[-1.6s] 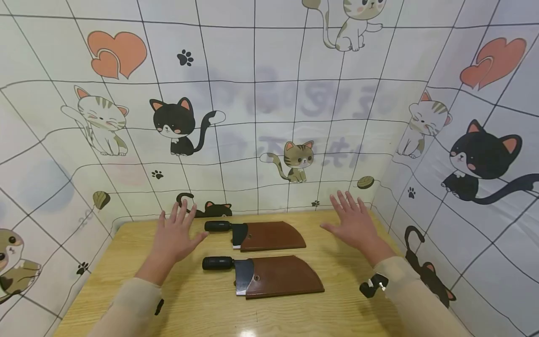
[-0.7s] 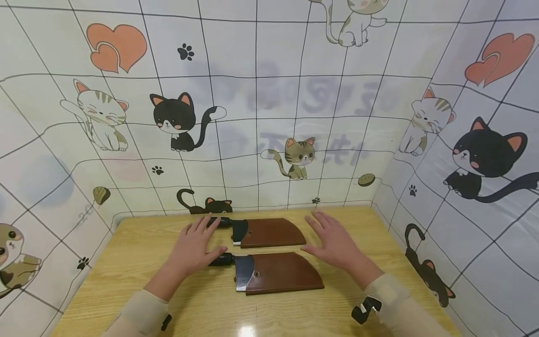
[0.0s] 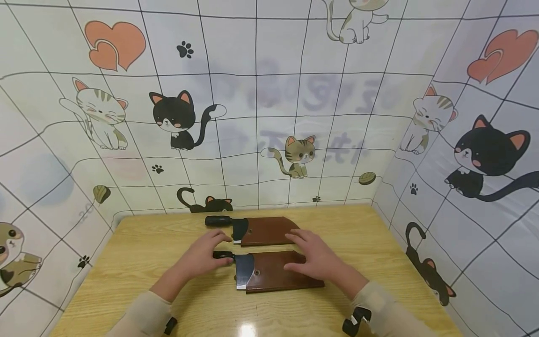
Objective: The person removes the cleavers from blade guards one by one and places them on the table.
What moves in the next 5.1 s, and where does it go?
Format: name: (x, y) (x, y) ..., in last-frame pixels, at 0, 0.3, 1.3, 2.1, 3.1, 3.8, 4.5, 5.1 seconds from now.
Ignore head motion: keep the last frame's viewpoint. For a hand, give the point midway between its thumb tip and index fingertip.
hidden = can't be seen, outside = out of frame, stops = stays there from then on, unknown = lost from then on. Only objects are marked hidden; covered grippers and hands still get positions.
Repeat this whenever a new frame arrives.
wide black-handled cleaver: (243, 268) (243, 267) (244, 268) (246, 263) (249, 258) stops
brown leather blade guard: (280, 271) (277, 271) (271, 274) (272, 269) (277, 265) (284, 262) stops
right hand: (288, 251) (278, 260) (260, 273) (263, 267) (268, 262) (275, 258) stops

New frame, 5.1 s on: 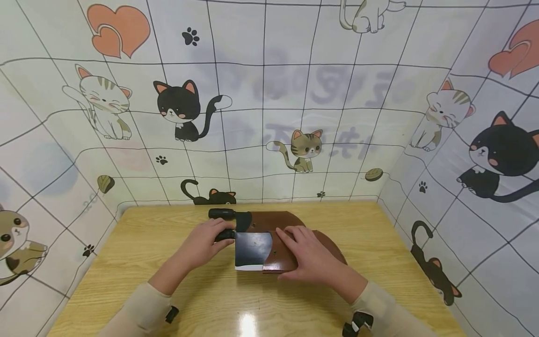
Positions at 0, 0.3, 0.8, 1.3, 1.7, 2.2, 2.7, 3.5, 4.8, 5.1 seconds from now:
wide black-handled cleaver: (250, 248) (249, 250) (245, 251) (242, 252) (240, 252) (238, 252) (234, 253) (225, 254) (220, 262) (220, 263)
brown leather blade guard: (288, 256) (288, 257) (289, 258) (291, 258) (293, 258) (297, 258) (302, 259) (310, 258) (310, 264) (310, 265)
left hand: (238, 236) (235, 238) (229, 240) (225, 241) (222, 241) (220, 241) (216, 241) (205, 242) (200, 251) (200, 253)
right hand: (281, 253) (280, 255) (282, 257) (283, 256) (286, 255) (289, 256) (294, 257) (303, 256) (303, 262) (302, 263)

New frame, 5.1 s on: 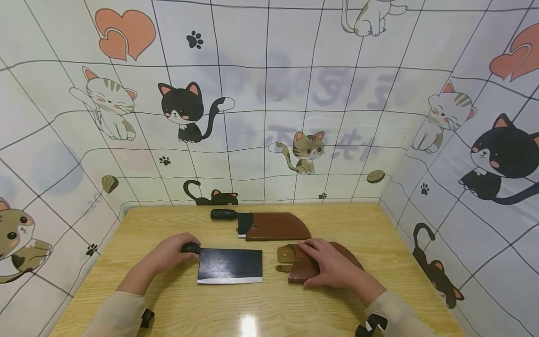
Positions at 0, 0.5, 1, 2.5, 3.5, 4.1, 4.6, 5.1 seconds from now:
left hand: (202, 253) (203, 255) (203, 255) (233, 216) (241, 215) stops
right hand: (303, 264) (301, 266) (301, 267) (279, 227) (261, 227) (259, 226) (261, 223) (262, 222)

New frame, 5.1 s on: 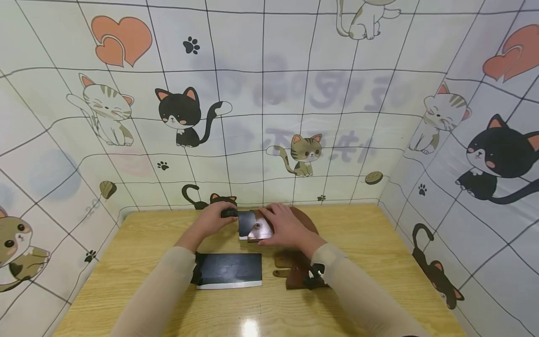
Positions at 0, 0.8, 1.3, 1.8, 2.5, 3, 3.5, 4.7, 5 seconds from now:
brown leather blade guard: (270, 227) (273, 224) (275, 222) (276, 222) (277, 221) (277, 221) (278, 222) (286, 219) (287, 220)
right hand: (261, 225) (265, 223) (266, 222) (267, 221) (268, 221) (269, 221) (269, 220) (277, 219) (278, 219)

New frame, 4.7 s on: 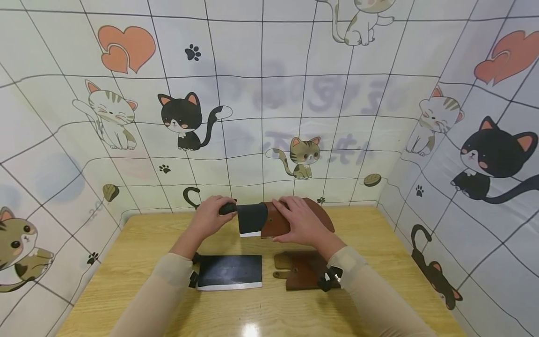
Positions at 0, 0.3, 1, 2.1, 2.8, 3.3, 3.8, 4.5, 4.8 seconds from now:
dark black-handled cleaver: (250, 217) (249, 217) (246, 218) (245, 218) (242, 218) (236, 219) (228, 219) (224, 223) (224, 226)
brown leather blade guard: (286, 221) (286, 221) (291, 221) (294, 220) (298, 220) (303, 219) (304, 220) (303, 222) (301, 224)
left hand: (238, 209) (237, 209) (232, 210) (228, 209) (224, 209) (215, 210) (208, 211) (205, 215) (205, 217)
right hand: (277, 221) (277, 220) (282, 220) (286, 220) (290, 220) (295, 219) (297, 221) (296, 222) (294, 224)

